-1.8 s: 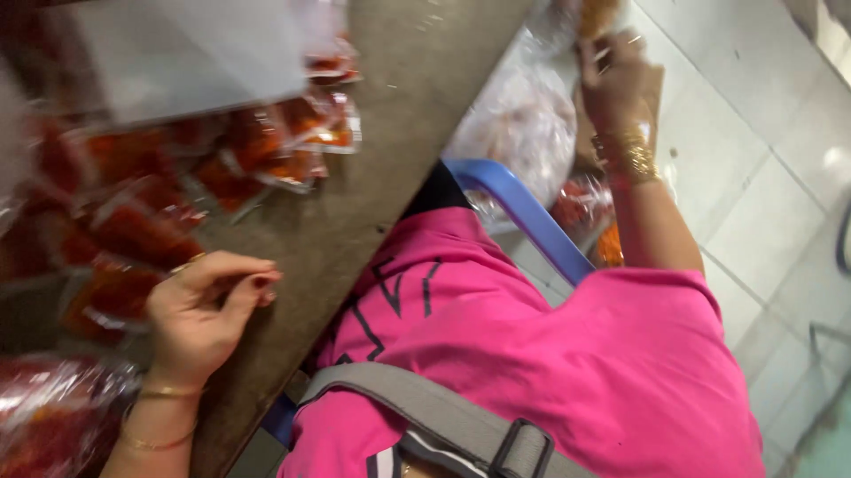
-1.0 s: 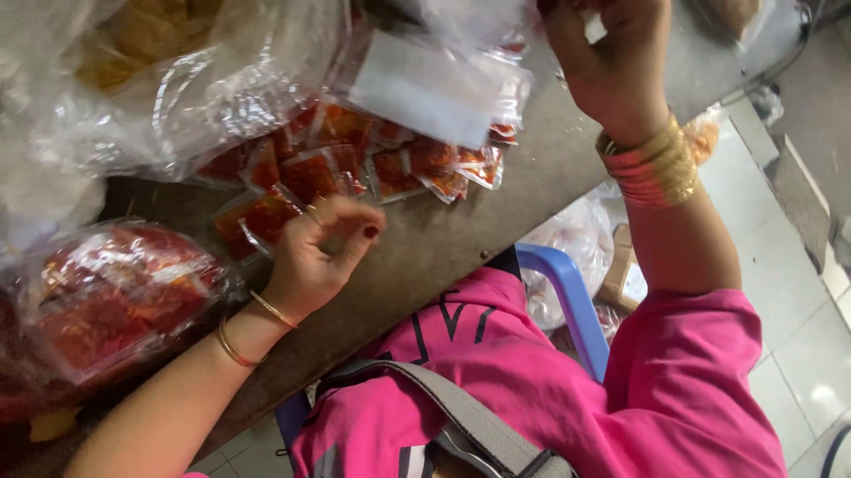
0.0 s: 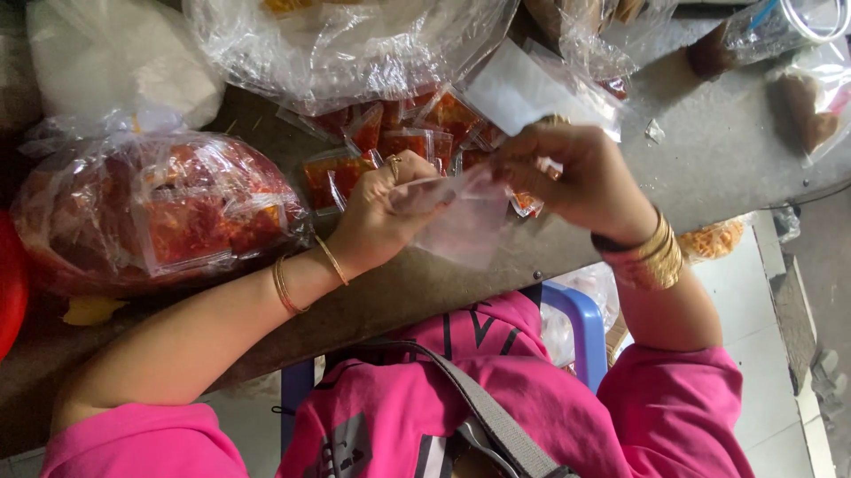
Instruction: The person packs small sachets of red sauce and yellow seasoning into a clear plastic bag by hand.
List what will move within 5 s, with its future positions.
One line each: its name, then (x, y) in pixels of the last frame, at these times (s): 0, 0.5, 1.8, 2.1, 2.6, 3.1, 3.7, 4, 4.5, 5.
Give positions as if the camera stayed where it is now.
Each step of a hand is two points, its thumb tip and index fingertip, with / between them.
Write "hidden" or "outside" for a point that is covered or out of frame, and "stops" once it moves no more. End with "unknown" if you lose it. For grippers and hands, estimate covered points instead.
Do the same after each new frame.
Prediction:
small clear plastic bag: (459, 216) (456, 256) (458, 217) (456, 220) (446, 221) (457, 229) (446, 220) (447, 220) (440, 238) (447, 223)
red sauce sachet: hidden hidden (529, 108) (510, 135) (502, 160) (482, 173) (514, 145) (527, 144) (469, 191) (542, 167)
yellow seasoning sachet: hidden hidden (533, 137) (500, 164) (491, 183) (476, 197) (503, 183) (511, 173) (468, 214) (467, 211)
left hand: (453, 205)/(451, 194) (461, 253)/(449, 247) (441, 203)/(445, 210) (448, 210)/(446, 212) (448, 200)/(440, 207) (466, 223)/(444, 233) (455, 214)/(439, 217) (449, 218)/(432, 214) (462, 224)/(456, 217) (452, 218)/(459, 208)
right hand: (496, 160)/(491, 165) outside (538, 115)/(553, 87) (524, 154)/(546, 141) (505, 175)/(529, 169) (487, 194)/(509, 181) (530, 169)/(557, 174) (535, 167)/(567, 174) (490, 198)/(502, 199) (603, 144)/(603, 147)

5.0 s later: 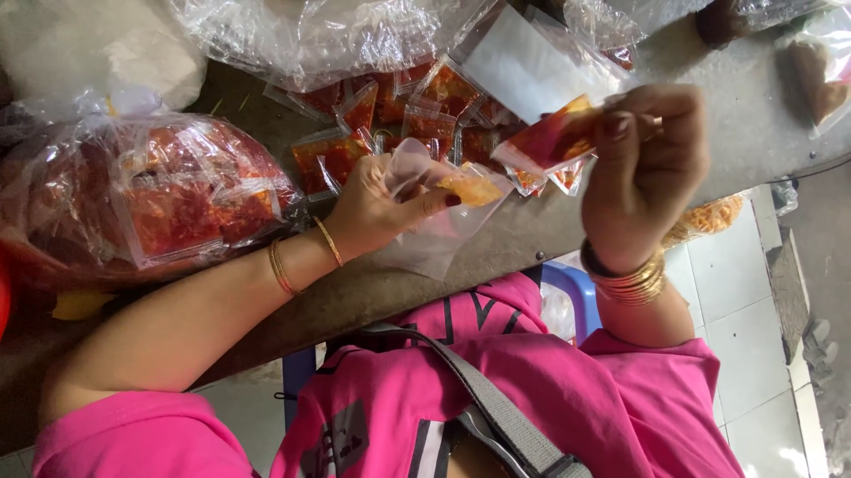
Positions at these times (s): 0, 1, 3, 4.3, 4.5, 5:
small clear plastic bag: (448, 202) (433, 206) (466, 161) (498, 160) (509, 176) (674, 279)
red sauce sachet: (552, 138) (456, 188) (462, 181) (492, 173) (502, 184) hidden
left hand: (453, 197)/(460, 185) (461, 191)/(462, 185) (463, 195)/(475, 175) (462, 218)/(458, 178) (464, 210)/(474, 171) (432, 172)/(447, 174)
right hand: (620, 111)/(619, 115) (469, 175)/(471, 171) (667, 15)/(645, 57) (536, 147)/(542, 150) (569, 164)/(561, 165) (695, 273)/(687, 273)

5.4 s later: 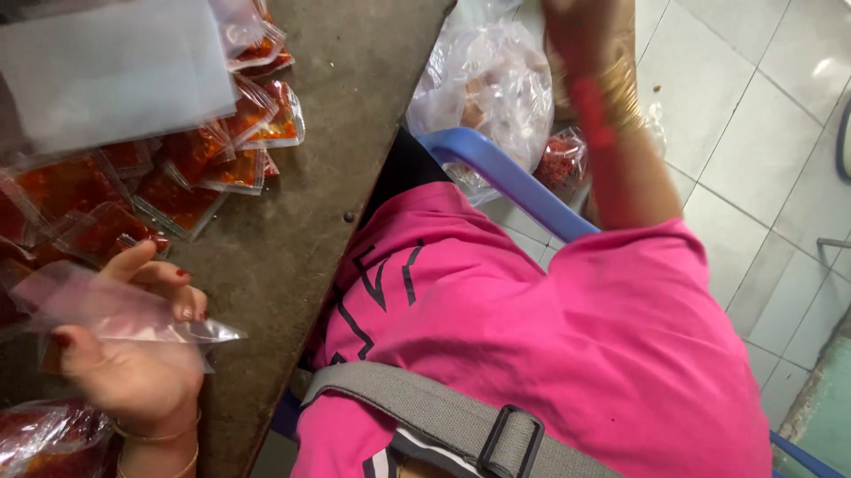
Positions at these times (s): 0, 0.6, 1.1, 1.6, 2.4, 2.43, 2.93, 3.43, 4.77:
small clear plastic bag: (126, 319) (167, 355) (161, 309) (152, 311) (125, 334) (126, 335) (124, 342) (127, 378) (145, 273)
yellow seasoning sachet: hidden hidden hidden hidden outside outside outside (150, 324) (135, 248)
left hand: (80, 334)/(155, 254) (143, 339)/(178, 293) (137, 326)/(159, 312) (172, 314)/(148, 314) (125, 338)/(124, 327) (122, 343)/(126, 329) (106, 360)/(132, 329) (107, 367)/(152, 303) (127, 272)/(158, 251)
right hand: (467, 46)/(470, 44) (120, 344)/(100, 317) (114, 278)/outside unknown

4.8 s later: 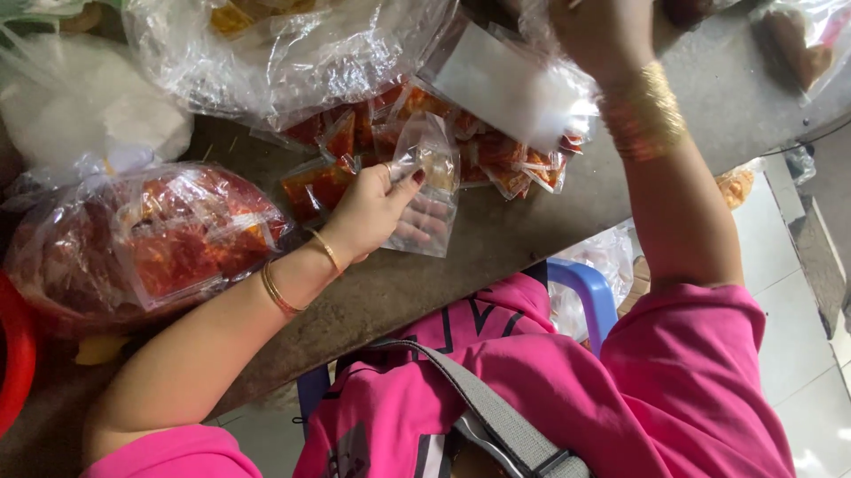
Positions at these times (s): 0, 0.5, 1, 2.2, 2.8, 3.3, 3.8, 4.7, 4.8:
small clear plastic bag: (423, 186) (441, 192) (446, 188) (441, 204) (457, 213) (424, 176) (449, 192) (439, 204) (439, 199)
yellow seasoning sachet: (436, 170) (451, 182) (445, 184) hidden hidden (411, 211) hidden hidden hidden
brown seasoning sachet: hidden (581, 24) (478, 134) (442, 217) hidden hidden hidden hidden hidden
red sauce sachet: hidden hidden hidden hidden hidden (499, 153) (479, 147) (440, 207) (430, 203)
left hand: (424, 178)/(436, 181) (433, 202)/(446, 185) (432, 202)/(446, 178) (433, 223)/(452, 195) (446, 265)/(454, 266) (443, 239)/(458, 212) (446, 247)/(461, 231) (449, 243)/(459, 214) (445, 249)/(461, 208)

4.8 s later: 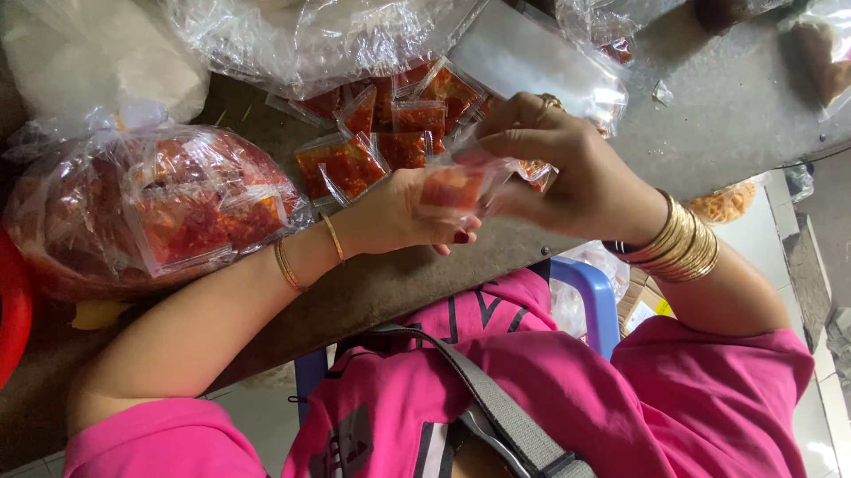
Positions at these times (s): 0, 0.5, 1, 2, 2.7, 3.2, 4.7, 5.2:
small clear plastic bag: (461, 186) (609, 209) (646, 279) hidden hidden hidden hidden hidden
small clear plastic bag: hidden hidden hidden hidden (458, 229) (446, 177) (455, 189) (461, 191)
red sauce sachet: (452, 190) (604, 213) (644, 281) hidden hidden hidden hidden hidden
yellow seasoning sachet: hidden hidden hidden hidden hidden outside (488, 130) (525, 95)
left hand: (460, 239)/(479, 197) (466, 247)/(482, 214) (462, 233)/(470, 212) (471, 207)/(470, 211) (463, 222)/(460, 234) (435, 173)/(448, 172) (445, 171)/(429, 210) (456, 181)/(465, 187)
right hand: (489, 183)/(464, 160) (652, 201)/(641, 187) (675, 274)/(670, 273) unknown

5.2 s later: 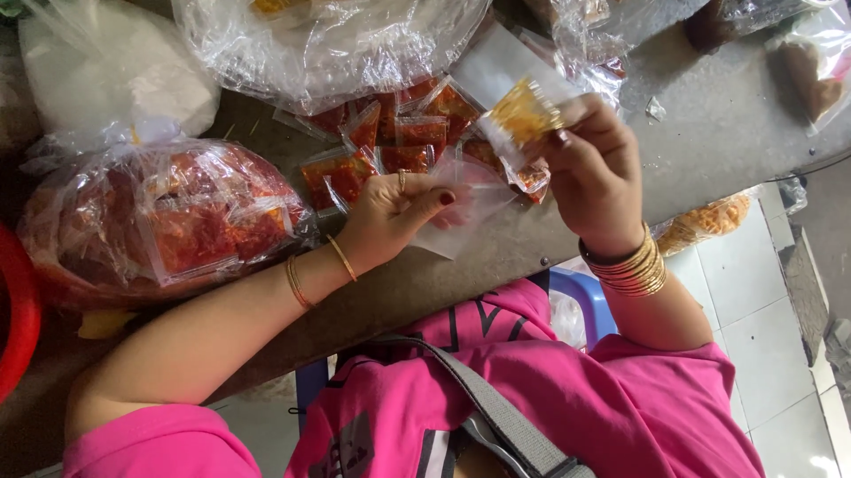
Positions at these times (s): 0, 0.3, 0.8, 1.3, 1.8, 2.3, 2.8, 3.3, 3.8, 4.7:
small clear plastic bag: (461, 206) (463, 207) (458, 202) (467, 210) (458, 250) (462, 242) (455, 220) (456, 224) (445, 238) (459, 234)
yellow seasoning sachet: (523, 116) (502, 125) (495, 144) (467, 187) (445, 223) (451, 225) (445, 209) (446, 214) hidden hidden
red sauce sachet: (422, 133) (422, 133) (422, 133) (422, 133) (422, 133) (419, 129) (485, 132) (470, 194) (446, 213) (456, 230)
left hand: (457, 196)/(466, 202) (454, 199)/(464, 192) (444, 184)/(459, 182) (459, 206)/(474, 203) (468, 251)/(493, 245) (468, 250)/(482, 234) (463, 231)/(471, 219) (466, 232)/(476, 213) (472, 240)/(476, 207) (474, 259)/(479, 251)
right hand: (553, 145)/(550, 134) (528, 149)/(535, 141) (518, 164)/(518, 164) (506, 192)/(491, 176) (493, 217)/(485, 213) (439, 141)/(447, 121) (524, 118)/(545, 111) (501, 179)/(498, 170) (471, 215)/(452, 209) (514, 201)/(510, 205)

